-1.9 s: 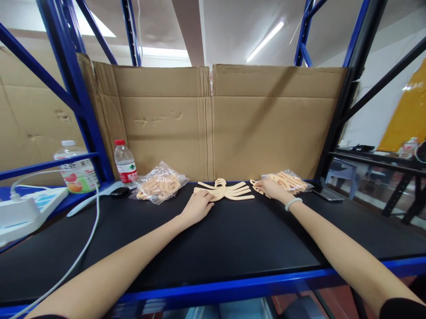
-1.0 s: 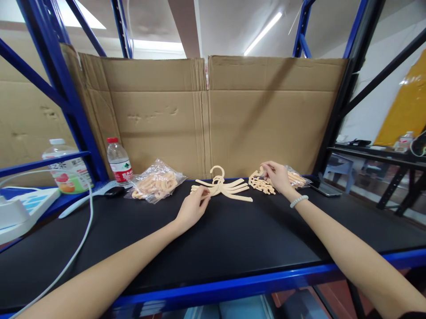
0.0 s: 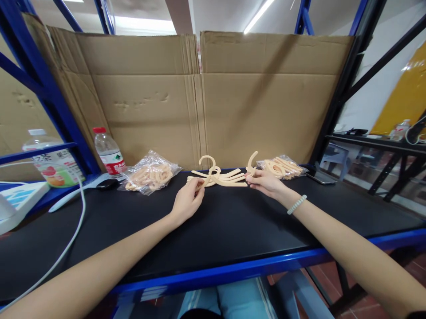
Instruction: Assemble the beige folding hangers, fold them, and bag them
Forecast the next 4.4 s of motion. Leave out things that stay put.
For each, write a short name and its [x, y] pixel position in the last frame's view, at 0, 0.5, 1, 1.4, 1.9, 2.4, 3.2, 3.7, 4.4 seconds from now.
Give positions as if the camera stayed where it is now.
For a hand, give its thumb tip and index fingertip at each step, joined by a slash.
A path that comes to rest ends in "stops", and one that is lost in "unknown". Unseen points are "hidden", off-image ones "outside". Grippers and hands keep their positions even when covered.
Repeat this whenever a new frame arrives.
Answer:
beige hanger body with hook: [214, 177] [213, 180] [214, 180] [215, 180] [215, 179] [215, 180] [210, 178] [215, 197] [214, 198]
small beige hanger arm piece: [251, 163] [252, 183] [252, 184] [252, 185] [251, 184] [253, 183] [257, 174] [266, 196] [264, 197]
left hand: [203, 189]/[205, 185] [205, 190]/[207, 188] [206, 190]/[208, 187] [206, 191]/[209, 188] [205, 191]/[208, 187] [205, 191]/[209, 187] [199, 189]/[201, 188] [204, 203]/[205, 203] [196, 186]/[199, 184]
right hand: [245, 180]/[248, 178] [247, 183]/[250, 183] [247, 184]/[250, 184] [247, 185]/[252, 184] [248, 185]/[252, 182] [246, 184]/[252, 181] [256, 180]/[255, 177] [263, 195]/[262, 193] [263, 184]/[259, 182]

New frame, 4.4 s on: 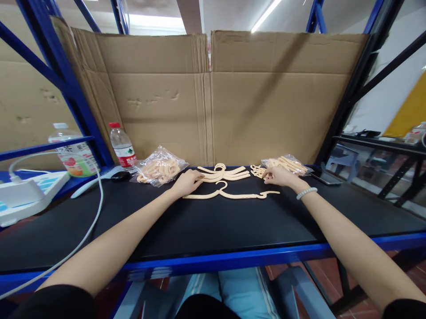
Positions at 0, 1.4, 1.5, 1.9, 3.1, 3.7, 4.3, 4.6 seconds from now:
beige hanger body with hook: [220, 176] [217, 166] [217, 166] [218, 168] [219, 166] [218, 167] [221, 200] [220, 194]
small beige hanger arm piece: [266, 174] [259, 170] [259, 170] [256, 174] [257, 174] [266, 163] [268, 188] [268, 190]
left hand: [202, 181]/[205, 179] [199, 180]/[205, 178] [198, 181]/[205, 179] [198, 182]/[205, 179] [199, 181]/[208, 179] [199, 178]/[203, 177] [193, 201]/[197, 201] [191, 201]/[194, 201]
right hand: [266, 182]/[263, 179] [252, 172]/[254, 170] [251, 173]/[254, 172] [249, 174]/[253, 175] [249, 174]/[256, 174] [262, 164]/[262, 163] [266, 189]/[266, 187] [265, 192]/[267, 191]

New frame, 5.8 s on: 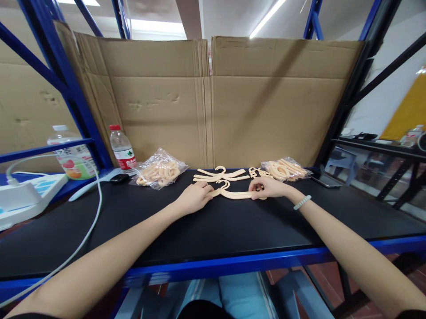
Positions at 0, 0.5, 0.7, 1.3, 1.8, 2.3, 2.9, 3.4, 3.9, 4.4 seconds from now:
beige hanger body with hook: [221, 177] [221, 177] [221, 177] [221, 177] [221, 177] [221, 177] [220, 175] [221, 163] [221, 173] [221, 172]
small beige hanger arm piece: hidden hidden hidden [271, 176] [270, 175] [269, 163] [261, 162] [269, 157] [261, 175] [258, 178]
left hand: [212, 196]/[213, 193] [212, 191]/[214, 186] [205, 183]/[207, 181] [202, 186]/[204, 186] [201, 185]/[203, 185] [200, 180]/[204, 179] [196, 181]/[199, 181] [196, 176]/[200, 173] [197, 185]/[202, 183] [197, 185]/[201, 183]
right hand: [252, 198]/[252, 195] [257, 176]/[255, 176] [269, 166]/[266, 168] [277, 177]/[267, 179] [274, 178]/[267, 182] [273, 161]/[269, 162] [266, 164]/[264, 163] [259, 173]/[262, 167] [256, 173]/[259, 174] [256, 176]/[260, 177]

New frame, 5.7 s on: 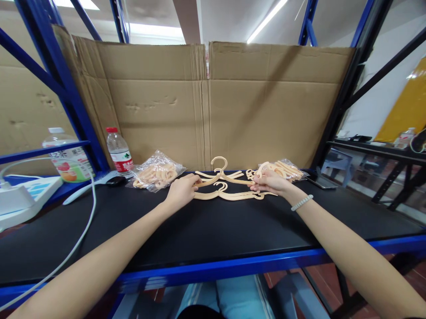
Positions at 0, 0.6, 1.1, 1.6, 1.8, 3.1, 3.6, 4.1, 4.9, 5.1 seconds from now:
beige hanger body with hook: [220, 175] [218, 171] [215, 169] [219, 176] [222, 198] [219, 194] stops
small beige hanger arm piece: [260, 175] [262, 166] [266, 166] [269, 181] [270, 197] [266, 196] stops
small beige hanger arm piece: hidden hidden hidden hidden hidden hidden hidden hidden [249, 172] [249, 164]
left hand: [195, 188]/[200, 186] [193, 188]/[199, 185] [191, 186]/[197, 184] [191, 188]/[195, 188] [190, 198]/[195, 200] [207, 203]/[207, 202] [208, 199]/[208, 199] [199, 185]/[203, 183] [208, 178]/[207, 180] [207, 177]/[207, 178]
right hand: [250, 181]/[257, 179] [248, 177]/[255, 175] [258, 167]/[258, 167] [267, 184]/[265, 181] [271, 197]/[269, 195] unknown

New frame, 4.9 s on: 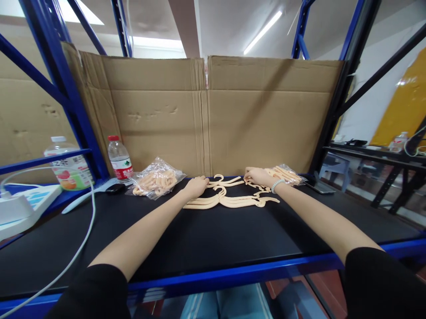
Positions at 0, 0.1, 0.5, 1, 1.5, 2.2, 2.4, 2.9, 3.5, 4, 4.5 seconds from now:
beige hanger body with hook: [219, 184] [218, 183] [217, 168] [214, 181] [215, 185] [216, 190] [216, 190] [218, 192] [215, 183] [214, 182] [221, 201]
small beige hanger arm piece: [248, 178] [248, 169] [253, 167] [252, 174] [255, 187] [256, 191] [255, 191] [255, 186] [259, 178] [264, 186] [269, 206]
left hand: [207, 185]/[207, 186] [206, 183]/[206, 184] [203, 175]/[204, 176] [202, 193]/[206, 191] [200, 196]/[205, 195] [202, 197]/[207, 197] [202, 197]/[207, 197] [203, 198]/[208, 198] [203, 197]/[208, 195] [204, 197]/[207, 193] [205, 211]/[208, 211]
right hand: [248, 179]/[245, 181] [249, 169]/[246, 171] [255, 162]/[254, 163] [252, 185]/[257, 184] [252, 189]/[253, 189] [252, 194]/[255, 194] [252, 196]/[255, 196] [248, 195]/[252, 192] [251, 186]/[252, 185] [263, 188]/[263, 186] [268, 209]/[268, 205]

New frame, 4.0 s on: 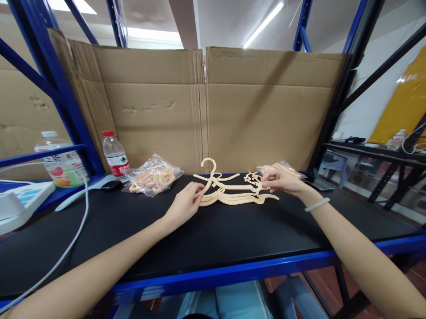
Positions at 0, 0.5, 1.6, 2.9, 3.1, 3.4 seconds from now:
beige hanger body with hook: [212, 179] [220, 198] stops
small beige hanger arm piece: [264, 183] [267, 203] stops
small beige hanger arm piece: hidden hidden hidden [245, 177] [244, 177] [249, 163]
left hand: [202, 194]/[205, 190] [203, 208]/[206, 208] [200, 203]/[206, 202] [199, 178]/[203, 175] [205, 180]/[209, 176] [210, 178]/[210, 178]
right hand: [262, 185]/[262, 183] [267, 206]/[267, 202] [268, 191]/[270, 192] [248, 179]/[241, 179] [244, 179]/[242, 182] [247, 162]/[244, 163]

